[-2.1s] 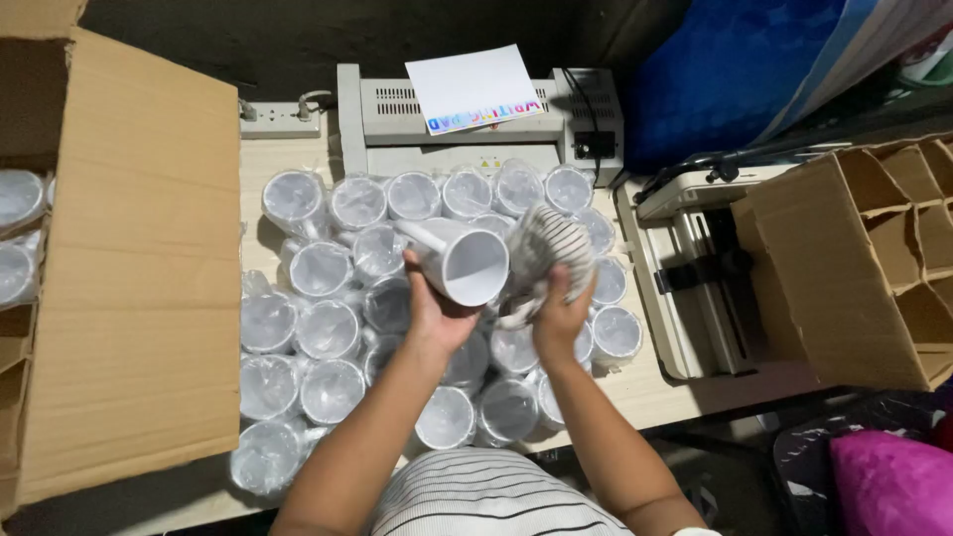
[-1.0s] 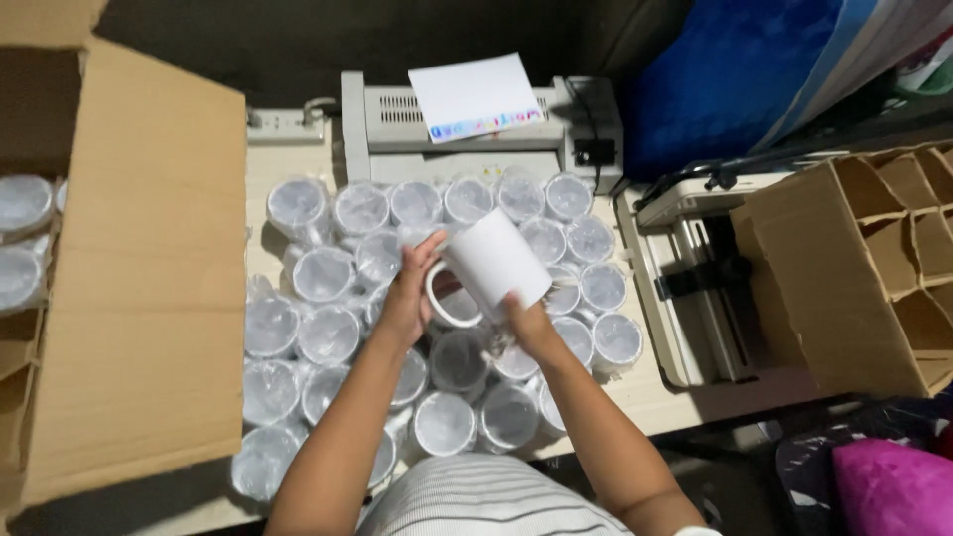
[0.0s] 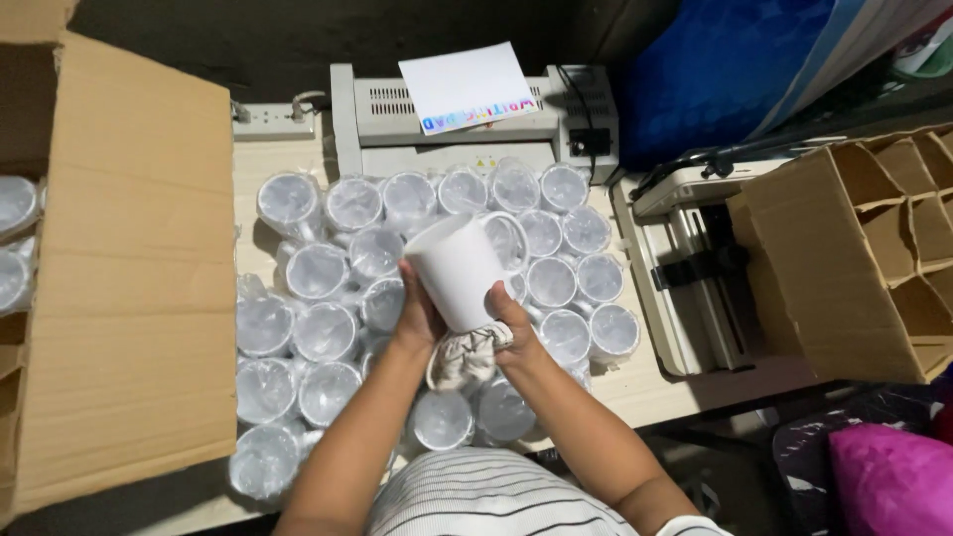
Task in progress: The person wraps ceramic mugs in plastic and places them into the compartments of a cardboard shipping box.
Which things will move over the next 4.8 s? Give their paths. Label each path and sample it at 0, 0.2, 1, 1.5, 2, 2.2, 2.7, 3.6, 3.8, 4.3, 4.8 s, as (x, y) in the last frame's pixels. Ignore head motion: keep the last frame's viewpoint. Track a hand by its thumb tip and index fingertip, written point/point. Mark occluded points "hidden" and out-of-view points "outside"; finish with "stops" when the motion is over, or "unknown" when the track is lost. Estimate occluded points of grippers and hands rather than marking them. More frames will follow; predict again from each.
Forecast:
white ceramic mug: (460, 272) (462, 271) (464, 279) (459, 297) (520, 285) (531, 283) (527, 289) (496, 317) (489, 331) (492, 308) (502, 283)
striped cloth: (468, 356) (485, 346) (554, 264) (590, 288) (580, 298) stops
clear plastic bag: (412, 234) (412, 234) (412, 234) (412, 234) (412, 234) (412, 234) (412, 234) (447, 330) (448, 283) (448, 262) (443, 255)
left hand: (398, 266)/(450, 242) (435, 262)/(463, 258) (410, 285)/(446, 280) (387, 279)/(451, 257) (490, 287)/(481, 240) (481, 270)/(476, 248) (426, 303)/(447, 268) (467, 290)/(476, 283) (460, 276)/(475, 282) (455, 272)/(465, 265) (507, 313)/(505, 278)
right hand: (502, 283)/(459, 270) (520, 262)/(472, 263) (615, 227)/(581, 247) (532, 286)/(537, 283) (535, 324)/(564, 237) (534, 309)/(574, 237) (526, 309)/(559, 250) (537, 318)/(526, 256) (519, 343)/(509, 275) (493, 335)/(514, 268) (506, 307)/(537, 251)

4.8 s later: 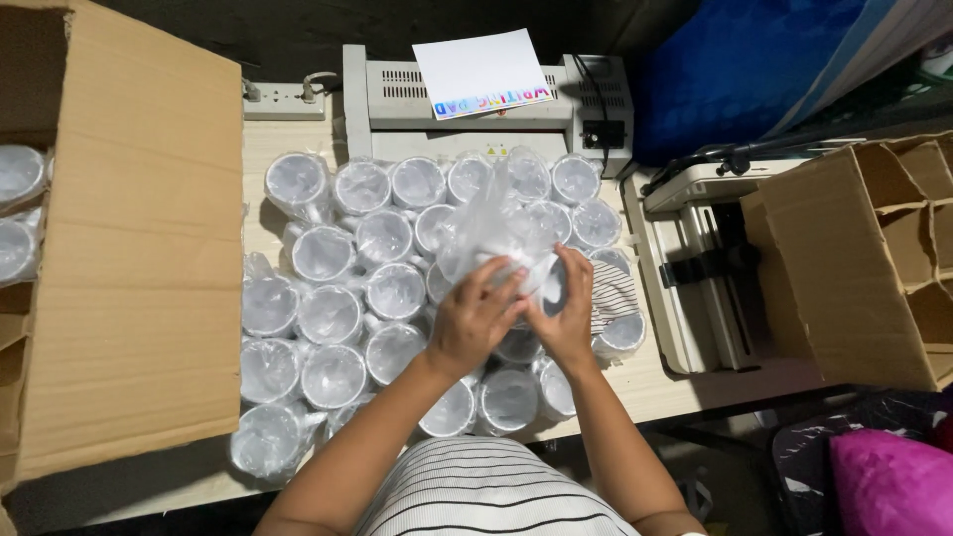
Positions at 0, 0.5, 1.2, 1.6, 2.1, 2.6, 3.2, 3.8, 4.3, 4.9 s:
white ceramic mug: (518, 277) (536, 255) (533, 259) (540, 249) (522, 255) (492, 277) (488, 273) (484, 264) (495, 260) (496, 264)
clear plastic bag: (491, 238) (501, 253) (516, 254) (536, 249) (510, 267) (477, 280) (468, 279) (467, 269) (502, 266) (527, 265)
left hand: (524, 307)/(524, 271) (530, 328)/(526, 321) (558, 355)/(557, 341) (513, 335)/(512, 324) (524, 333)/(522, 330) (465, 272)/(461, 266) (444, 271)/(443, 268) (451, 237)/(452, 236) (480, 266)/(469, 237) (513, 317)/(482, 289)
right hand: (520, 301)/(555, 245) (552, 271)/(585, 240) (574, 259)/(553, 244) (597, 253)/(557, 234) (521, 269)/(560, 231) (478, 303)/(486, 241) (480, 303)/(489, 240) (472, 286)/(482, 227) (534, 275)/(550, 257) (563, 229)/(560, 235)

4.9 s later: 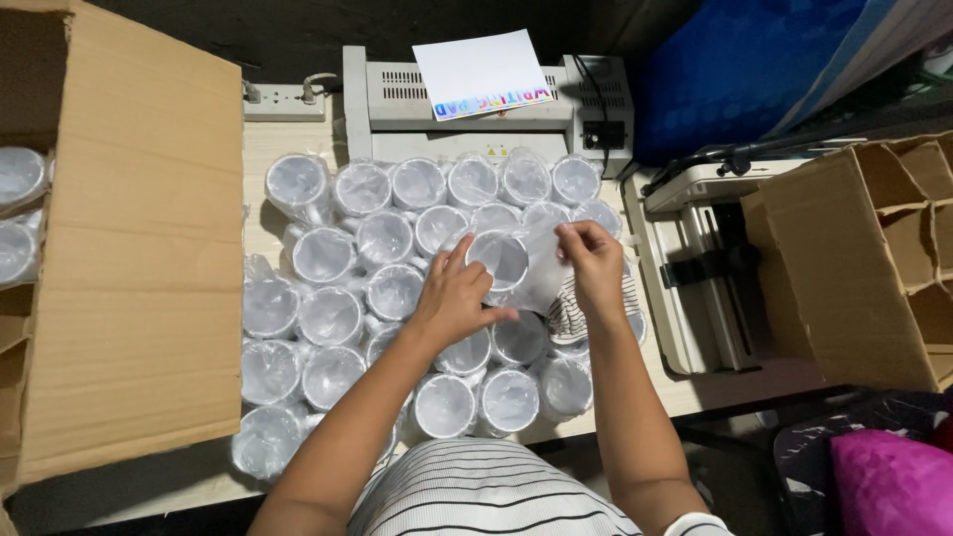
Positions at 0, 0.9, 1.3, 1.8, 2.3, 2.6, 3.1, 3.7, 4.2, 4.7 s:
white ceramic mug: (496, 264) (496, 260) (499, 261) (501, 262) (503, 266) (504, 268) (501, 269) (493, 276) (492, 263) (345, 164)
clear plastic bag: (524, 265) (504, 257) (501, 261) (501, 262) (503, 266) (504, 268) (496, 264) (493, 276) (485, 259) (339, 152)
left hand: (514, 316)/(482, 288) (504, 275)/(492, 274) (504, 271)/(498, 256) (495, 261)/(492, 257) (498, 275)/(497, 267) (497, 268)/(495, 250) (496, 289)/(446, 263) (497, 285)/(455, 272) (482, 266)/(439, 241) (328, 141)/(292, 91)
right hand: (563, 227)/(559, 233) (521, 247)/(533, 223) (513, 268)/(509, 255) (500, 271)/(501, 267) (498, 306)/(507, 284) (495, 308)/(508, 292) (513, 298)/(515, 268) (481, 260)/(458, 253) (506, 243)/(484, 224) (359, 135)/(351, 118)

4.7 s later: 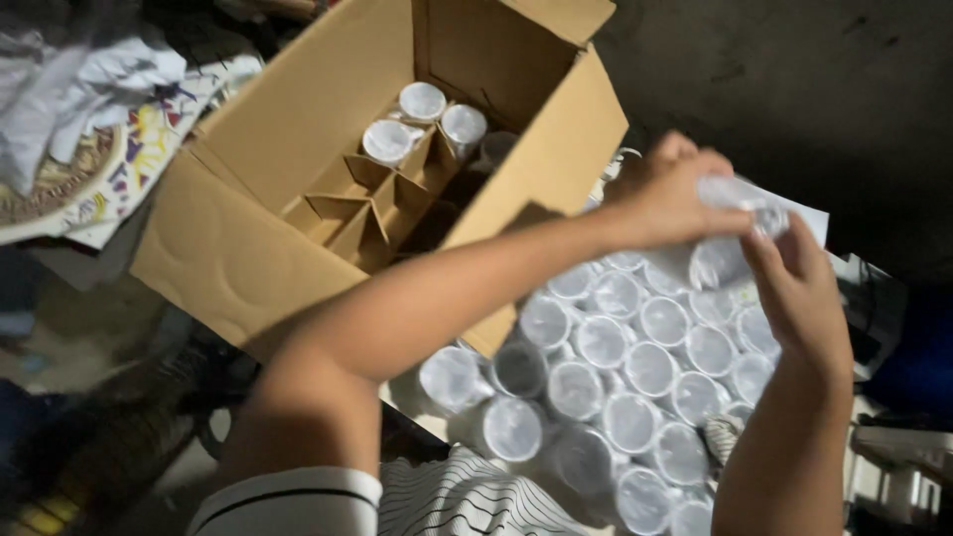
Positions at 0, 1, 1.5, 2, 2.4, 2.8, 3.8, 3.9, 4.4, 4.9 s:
white ceramic mug: (718, 246) (427, 91) (442, 79) (459, 113) (452, 130) (449, 145) (458, 150) (458, 148) (455, 173) (455, 173)
clear plastic bag: (722, 235) (428, 88) (441, 76) (460, 109) (454, 130) (448, 149) (458, 150) (458, 148) (455, 173) (455, 173)
left hand: (745, 228)/(727, 177) (452, 93)/(439, 78) (458, 97)/(429, 90) (468, 144)/(465, 119) (471, 131)/(469, 119) (476, 132)/(472, 121) (487, 138)/(485, 132) (489, 139)/(485, 130) (489, 111)/(488, 108) (433, 115)/(435, 98)
right hand: (751, 236)/(745, 219) (485, 96)/(487, 85) (476, 69)/(497, 96) (466, 114)/(519, 110) (464, 143)/(497, 132) (461, 165)/(490, 150) (454, 179)/(476, 164) (449, 179)/(471, 162) (481, 155)/(486, 147) (497, 222)/(510, 194)

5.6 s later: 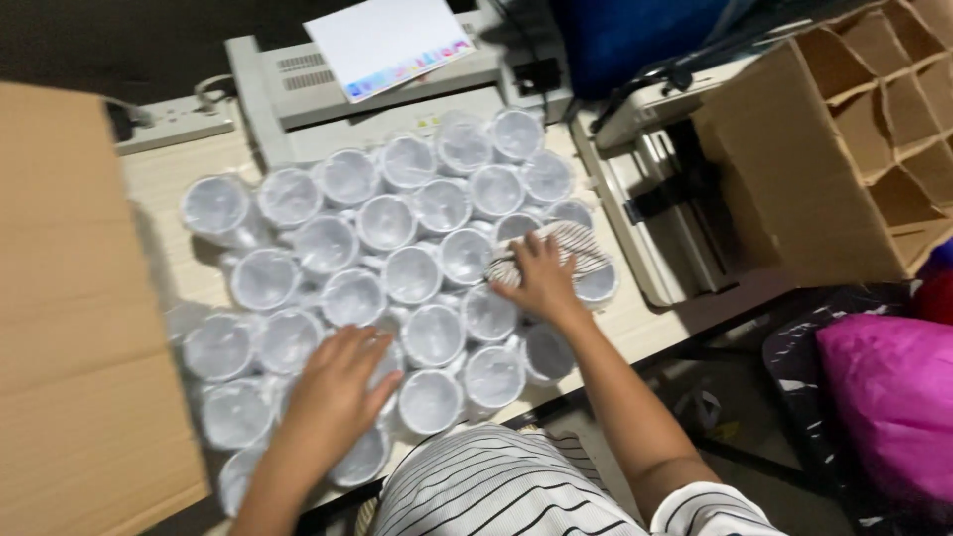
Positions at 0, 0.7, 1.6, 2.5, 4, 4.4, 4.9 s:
striped cloth: (548, 253) (485, 242) (475, 271) stops
white ceramic mug: (593, 280) (593, 280) (592, 267) (456, 213) (382, 248) (405, 248) (419, 236)
clear plastic bag: (593, 283) (593, 283) (591, 269) (453, 215) (377, 242) (397, 239) (400, 231)
left hand: (396, 378)/(384, 337) (445, 299)/(433, 281) (551, 323)/(550, 309) (387, 229)/(448, 218) (325, 238)/(370, 218) (350, 241)/(382, 232) (344, 229)/(362, 226)
right hand: (494, 287)/(512, 239) (441, 274)/(446, 235) (578, 301)/(575, 294) (482, 263)/(475, 251) (421, 227)/(409, 185) (437, 223)/(420, 199) (467, 209)/(461, 209)

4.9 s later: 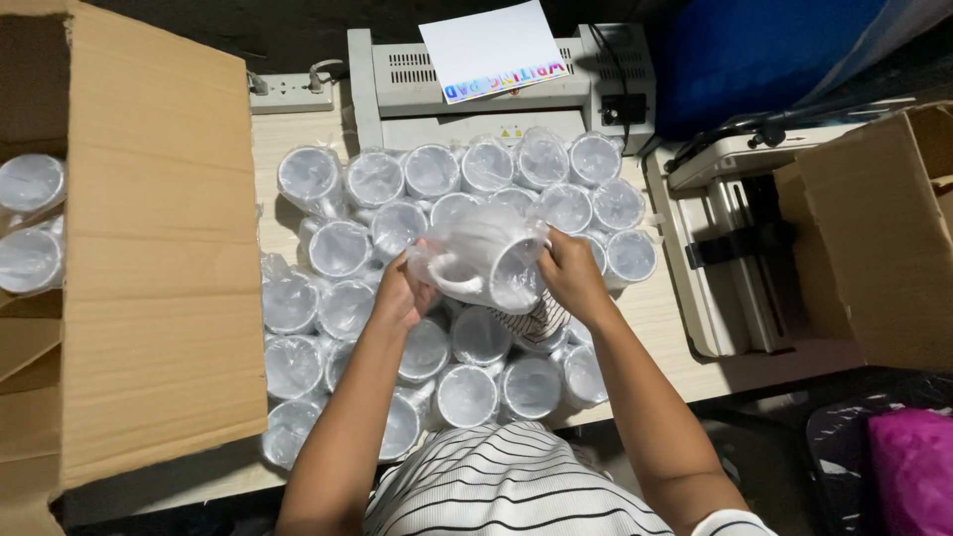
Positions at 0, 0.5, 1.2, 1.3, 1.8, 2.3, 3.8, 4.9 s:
striped cloth: (536, 316) (536, 316) (536, 316) (536, 316) (536, 316) (536, 316) (527, 254) hidden
white ceramic mug: (493, 266) (507, 256) (527, 233) (516, 236) (514, 240) (502, 256) (496, 242) (525, 248)
clear plastic bag: (472, 256) (453, 244) (464, 242) (458, 234) (454, 231) (436, 218) stops
left hand: (417, 242)/(433, 242) (452, 272)/(418, 216) (440, 256)/(442, 230) (442, 247)/(445, 238) (452, 244)/(454, 225) (475, 272)/(459, 242) (506, 272)/(464, 223) (492, 236)/(476, 216)
right hand: (540, 249)/(534, 247) (547, 240)/(538, 213) (568, 222)/(558, 221) (556, 224)/(543, 223) (548, 223)/(540, 223) (517, 234)/(502, 210) (527, 288)/(511, 247) (497, 300)/(494, 268)

